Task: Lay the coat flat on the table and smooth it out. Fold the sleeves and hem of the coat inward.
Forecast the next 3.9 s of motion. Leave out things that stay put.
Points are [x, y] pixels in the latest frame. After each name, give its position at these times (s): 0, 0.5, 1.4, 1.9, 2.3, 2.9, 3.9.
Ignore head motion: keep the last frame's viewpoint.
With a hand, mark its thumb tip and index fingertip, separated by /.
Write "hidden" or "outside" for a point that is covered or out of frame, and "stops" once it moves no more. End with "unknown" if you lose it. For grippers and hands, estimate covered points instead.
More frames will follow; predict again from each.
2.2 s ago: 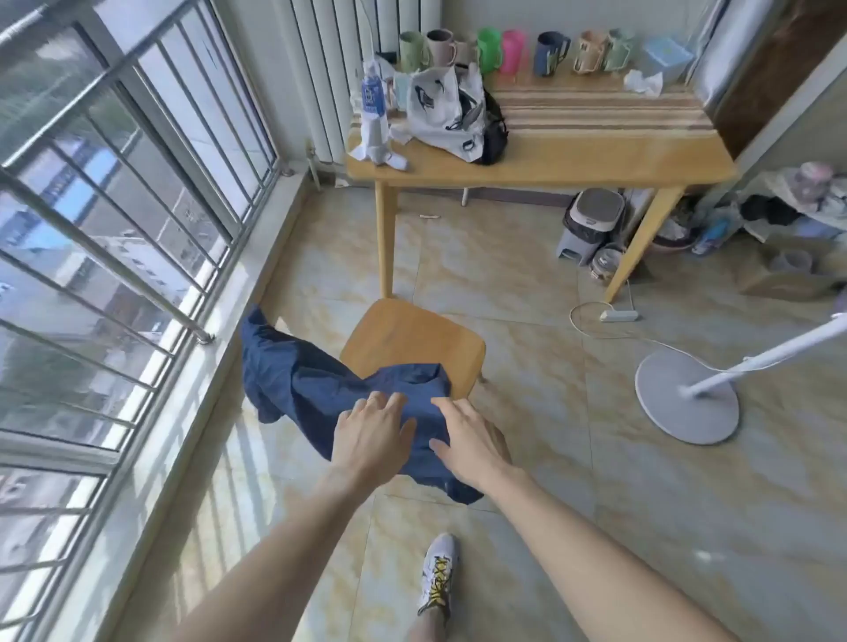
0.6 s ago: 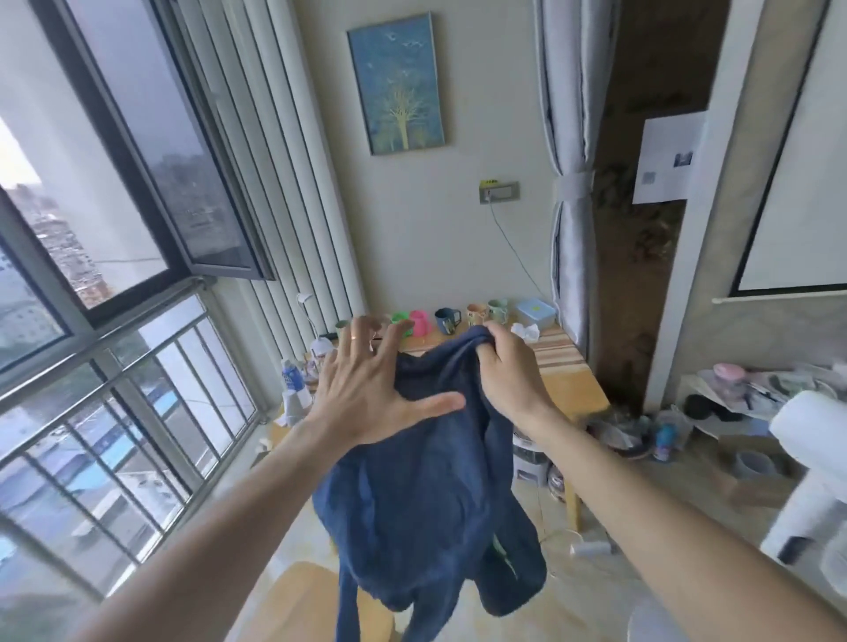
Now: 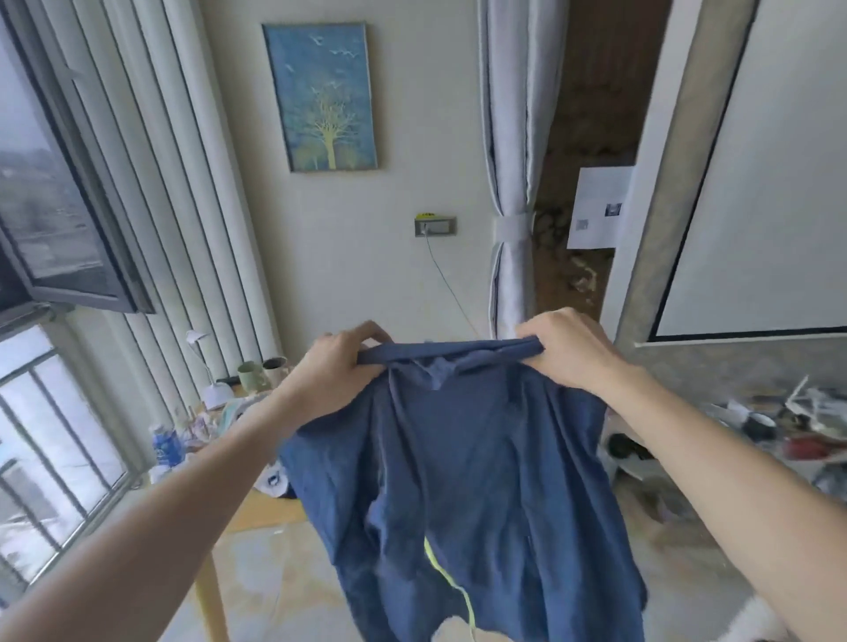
navy blue hooded jacket: [463, 496] [438, 368] [431, 407] [425, 395] [426, 410] stops
left hand: [384, 362]/[388, 348] [359, 316]/[341, 325] [390, 380]/[378, 387] [388, 358]/[389, 360] [380, 399]/[381, 395] [330, 402]/[332, 394] [389, 406]/[391, 410]
right hand: [525, 352]/[535, 361] [511, 325]/[524, 329] [457, 378]/[460, 376] [406, 367]/[407, 369] [448, 341]/[452, 336] [483, 383]/[486, 380] [431, 409]/[432, 406]

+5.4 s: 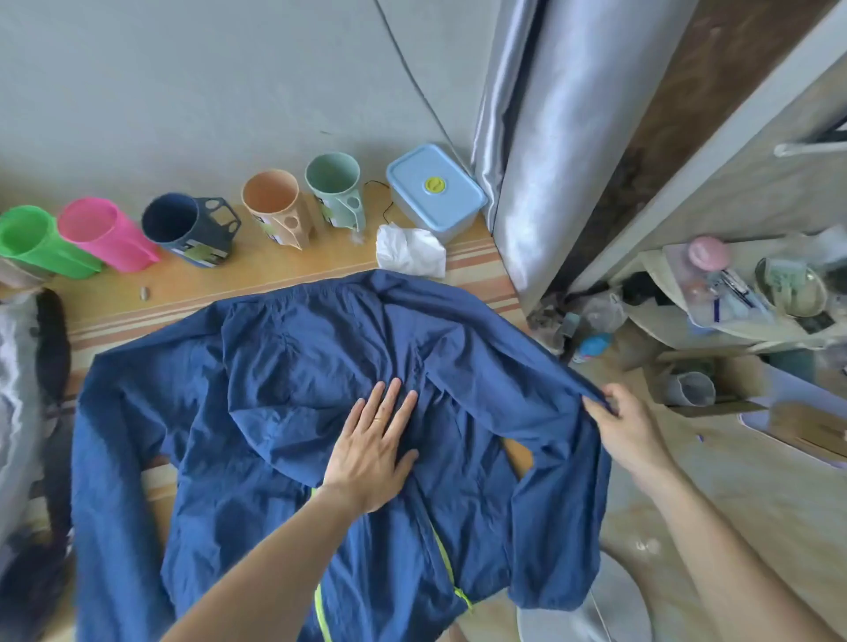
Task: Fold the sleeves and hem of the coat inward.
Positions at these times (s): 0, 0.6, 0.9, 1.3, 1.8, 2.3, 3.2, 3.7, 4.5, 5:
navy blue hooded jacket: [357, 463] [354, 431] [346, 426] [342, 439] [316, 448] [302, 443] [317, 442] [305, 438] [306, 449] [245, 480]
left hand: [413, 449]/[407, 392] [644, 356]/[585, 317] [582, 317]/[596, 329] [382, 311]/[423, 318] [313, 414]/[233, 389] [153, 366]/[150, 389] [234, 432]/[216, 407] [163, 363]/[153, 374] [66, 469]/[65, 442] [17, 405]/[10, 371]
right hand: [582, 403]/[587, 410] [596, 299]/[597, 289] [605, 325]/[614, 322] [392, 261]/[406, 282] [385, 374]/[390, 315] [432, 344]/[439, 319] [379, 375]/[380, 326] [324, 378]/[323, 326] [69, 562]/[115, 494] [211, 397]/[201, 371]

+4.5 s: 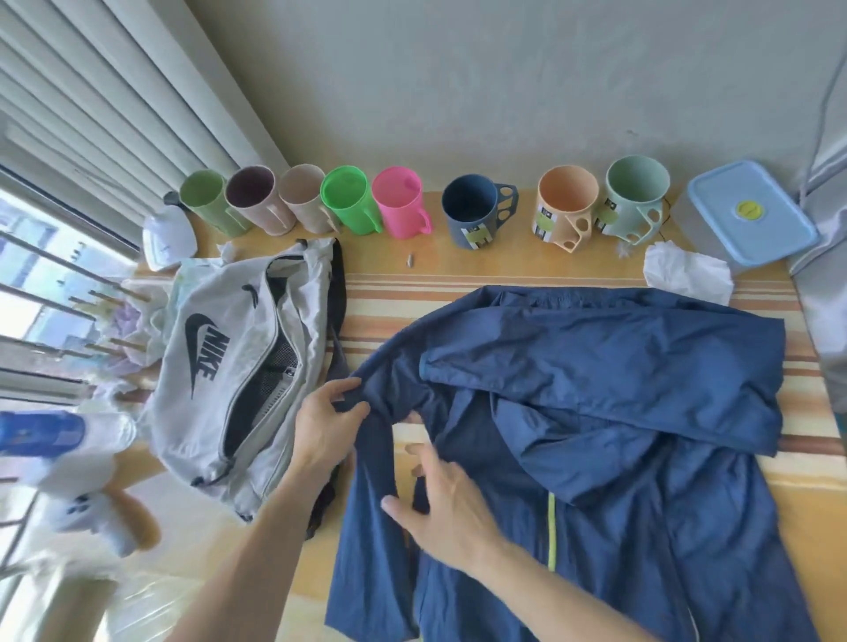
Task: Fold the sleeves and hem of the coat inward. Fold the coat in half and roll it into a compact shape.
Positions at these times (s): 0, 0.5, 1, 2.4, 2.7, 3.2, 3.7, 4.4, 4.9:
navy blue hooded jacket: [576, 463] [584, 494] [587, 471] [600, 492] [582, 508] [592, 537] [624, 619] [634, 640] [647, 613]
left hand: [363, 407]/[361, 382] [378, 351]/[375, 320] [470, 419]/[486, 391] [540, 440]/[526, 390] [479, 557]/[467, 498] [466, 633]/outside outside outside outside
right hand: [385, 497]/[405, 445] [558, 399]/[547, 369] [706, 473]/[698, 417] [606, 476]/[610, 423] [631, 609]/[644, 543] outside outside outside outside

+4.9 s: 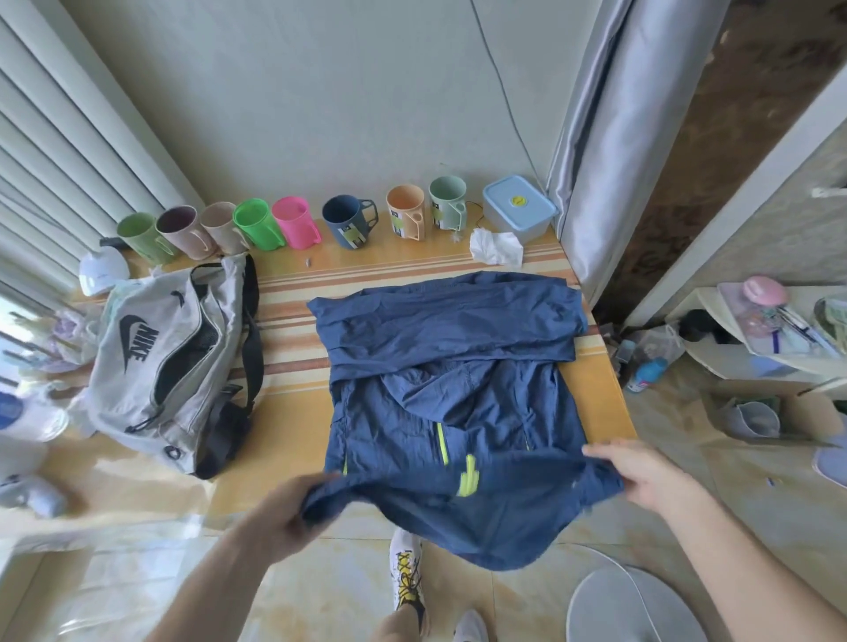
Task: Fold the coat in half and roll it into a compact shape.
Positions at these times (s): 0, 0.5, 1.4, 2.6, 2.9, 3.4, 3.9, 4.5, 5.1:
navy blue hooded jacket: [457, 410] [438, 368] [447, 364] [446, 299] [439, 300] [438, 314] [435, 310] [436, 279] [491, 309]
left hand: [341, 489]/[348, 489] [358, 423]/[383, 381] [400, 414]/[409, 381] [325, 316]/[326, 311] [340, 274]/[326, 265] [416, 317]/[405, 288] [360, 319]/[316, 321] [379, 261]/[373, 259] [478, 296]/[473, 273]
right hand: [585, 457]/[587, 454] [542, 411]/[488, 381] [482, 403]/[474, 370] [576, 297]/[566, 283] [533, 249]/[533, 243] [450, 315]/[455, 285] [499, 315]/[517, 291] [451, 299]/[448, 286] [507, 305]/[512, 288]

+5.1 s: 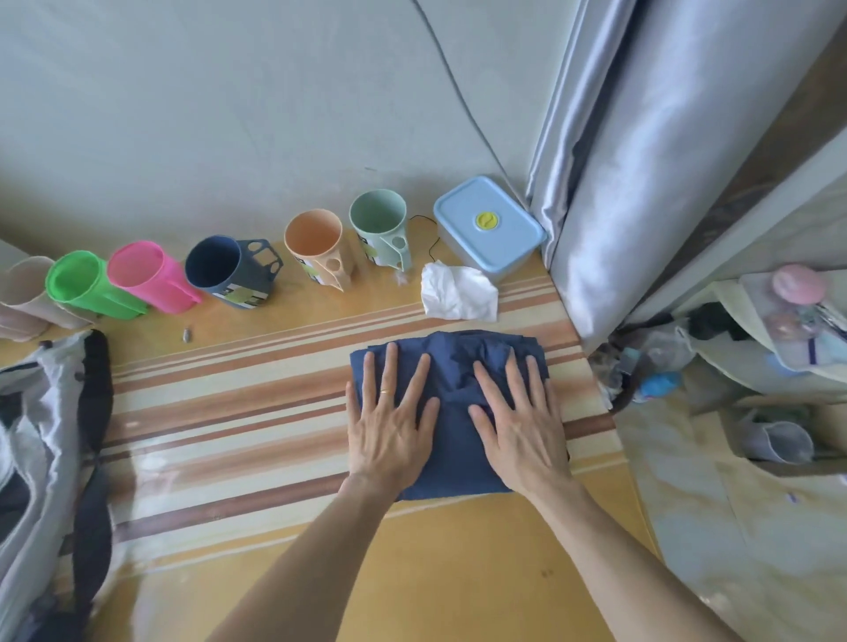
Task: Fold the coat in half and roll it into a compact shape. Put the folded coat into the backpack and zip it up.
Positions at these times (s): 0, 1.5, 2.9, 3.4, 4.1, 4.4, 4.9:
navy blue hooded jacket: [453, 414] [485, 409] outside outside hidden hidden hidden
light gray Nike bag: [42, 477] [42, 477] [43, 517] [7, 533] outside outside outside
left hand: [432, 400]/[423, 356] [456, 400]/[456, 371] outside outside outside outside outside
right hand: [478, 408]/[484, 370] [494, 402]/[491, 365] outside outside outside outside outside

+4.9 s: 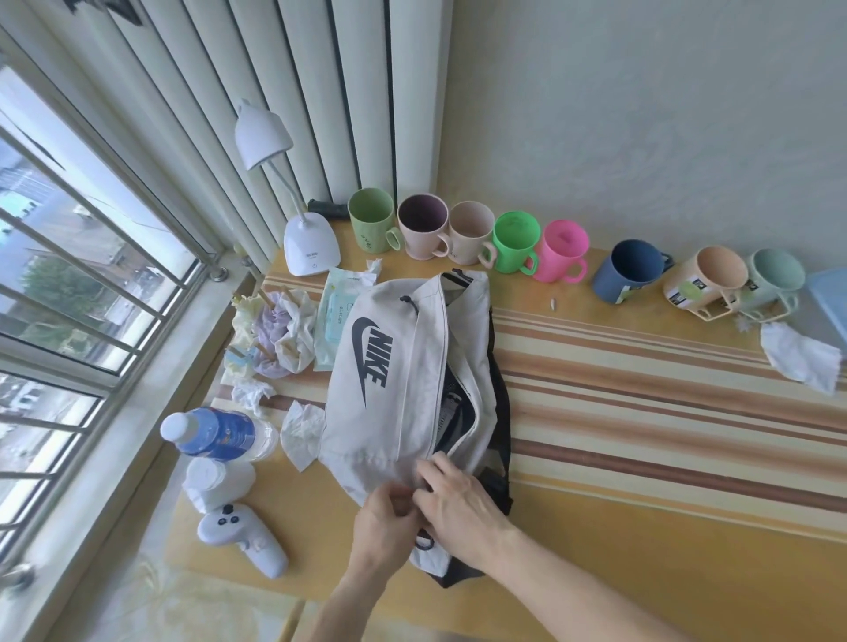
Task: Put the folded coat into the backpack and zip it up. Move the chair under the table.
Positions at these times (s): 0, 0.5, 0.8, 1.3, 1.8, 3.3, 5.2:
light gray Nike bag: [410, 397] [412, 399] [407, 403] [404, 396] [413, 405] [379, 477] [379, 477]
left hand: [413, 516]/[415, 498] [425, 482]/[418, 475] [427, 478]/[409, 492] [419, 489]/[400, 507] [406, 507]/[399, 481] unknown
right hand: [428, 512]/[433, 512] [436, 473]/[419, 463] [445, 399]/[439, 388] [462, 272]/[465, 262] [420, 469]/[416, 426] unknown

